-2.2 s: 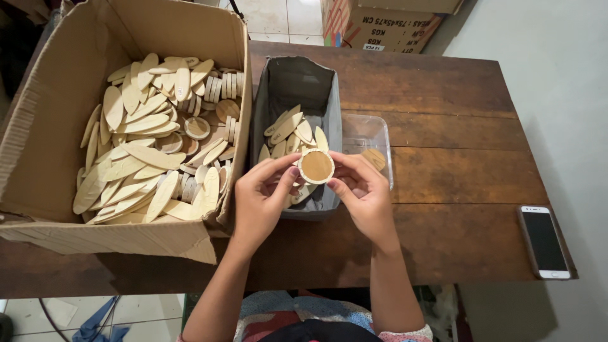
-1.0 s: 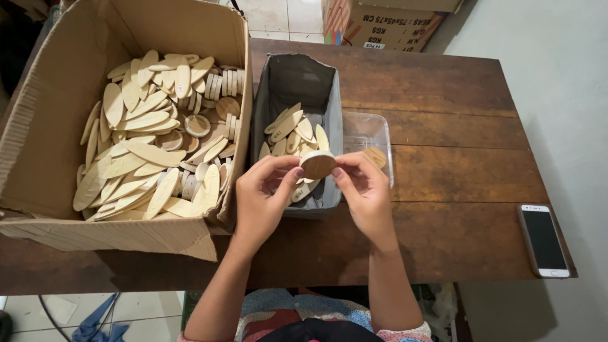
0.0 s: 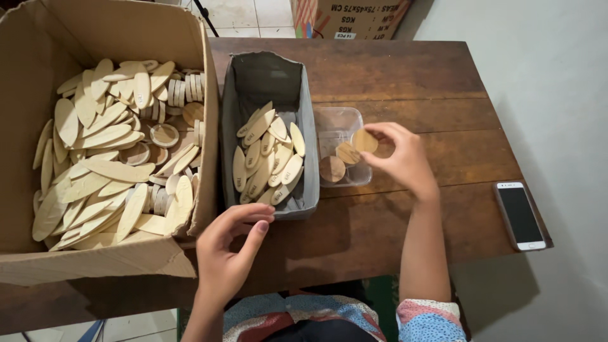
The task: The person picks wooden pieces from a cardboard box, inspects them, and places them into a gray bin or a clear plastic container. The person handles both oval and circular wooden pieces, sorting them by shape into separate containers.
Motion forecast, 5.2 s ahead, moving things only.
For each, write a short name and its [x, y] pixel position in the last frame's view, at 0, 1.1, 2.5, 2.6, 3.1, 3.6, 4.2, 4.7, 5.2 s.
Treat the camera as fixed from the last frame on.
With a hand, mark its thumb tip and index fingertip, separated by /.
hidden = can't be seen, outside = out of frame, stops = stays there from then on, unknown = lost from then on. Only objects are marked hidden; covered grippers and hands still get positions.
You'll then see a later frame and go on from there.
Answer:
round wooden lid: [365, 141] [346, 150] stops
round wooden lid: [164, 135] [164, 135] [191, 131] [227, 165] [286, 187] [292, 188] [290, 185] [289, 181] [290, 179]
left hand: [264, 220]/[269, 212] [205, 235]/[208, 226] [210, 164]/[183, 118] [243, 192]/[219, 145] [291, 205]/[267, 171] [296, 206]/[284, 178] [295, 202]/[280, 171] [290, 195]/[283, 179] [273, 185]/[281, 173]
right hand: [361, 154]/[363, 129] [352, 160]/[347, 141] [325, 181]/[320, 162] [315, 178]/[312, 161] [307, 175]/[300, 166] [306, 170]/[306, 172] [306, 170]/[303, 168] [301, 190]/[299, 163] [301, 179]/[299, 168]

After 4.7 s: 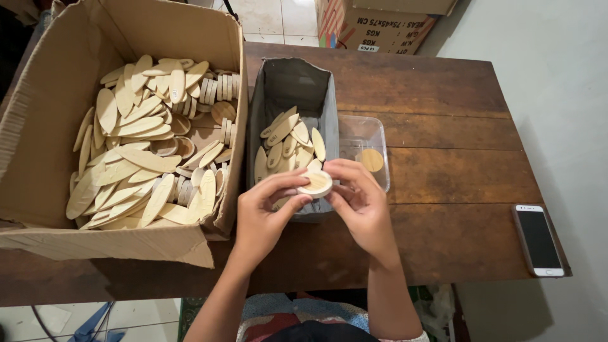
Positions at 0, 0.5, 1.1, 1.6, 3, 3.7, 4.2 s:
round wooden lid: [314, 182] [315, 180] [313, 166] [311, 164] [389, 147] [374, 156] [373, 156]
left hand: [314, 196]/[309, 179] [298, 184]/[306, 174] [304, 182]/[297, 153] [301, 178]/[296, 149] [285, 215]/[291, 201] [267, 229]/[273, 216] [267, 230]/[273, 219]
right hand: [325, 192]/[325, 166] [326, 181]/[324, 171] [331, 170]/[328, 153] [331, 170]/[327, 150] [386, 162]/[396, 142] [375, 170]/[379, 152] [374, 170]/[376, 154]

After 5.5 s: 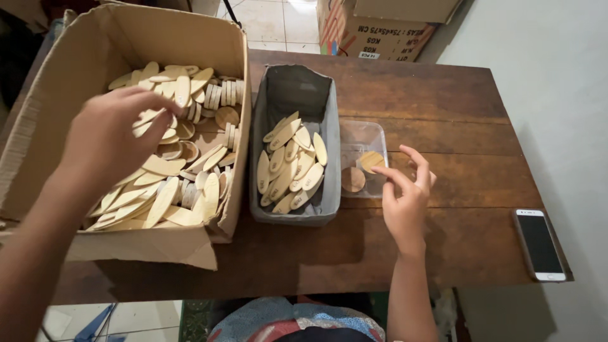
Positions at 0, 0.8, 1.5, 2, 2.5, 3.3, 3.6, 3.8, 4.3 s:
round wooden lid with dark stripe: [169, 151] [232, 171] [317, 197] [309, 175] stops
left hand: [170, 116]/[178, 114] [177, 145]/[177, 150] [297, 201]/[304, 193] [304, 192]/[291, 161] [301, 194]/[284, 163] [293, 183]/[293, 169] [290, 182]/[294, 176] [290, 181]/[293, 175] [289, 180]/[292, 164]
right hand: [395, 183]/[371, 171] [388, 183]/[382, 170] [348, 191]/[331, 174] [318, 185]/[324, 166] [313, 186]/[320, 166] [317, 185]/[322, 162] [323, 177]/[320, 166] [322, 179]/[319, 166] [326, 175]/[322, 160]

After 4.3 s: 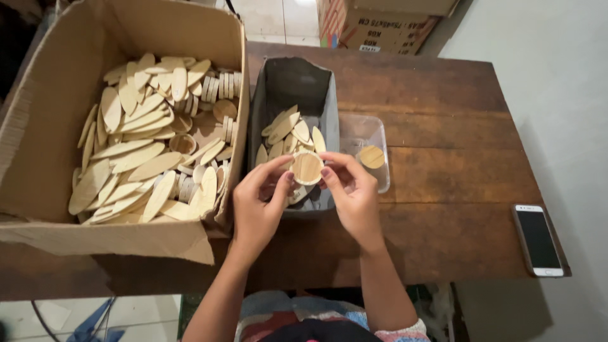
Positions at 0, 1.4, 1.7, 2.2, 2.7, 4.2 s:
round wooden lid with dark stripe: [307, 168] [308, 176] [308, 178] [310, 174] [310, 174] [369, 156]
left hand: [287, 172]/[290, 155] [290, 178]/[289, 162] [290, 183]/[290, 165] [292, 179]/[293, 161] [294, 180]/[296, 170] [294, 208]/[291, 182]
right hand: [324, 166]/[320, 152] [312, 193]/[323, 163] [312, 195]/[324, 167] [314, 192]/[324, 167] [327, 176]/[323, 167] [362, 165]/[379, 143]

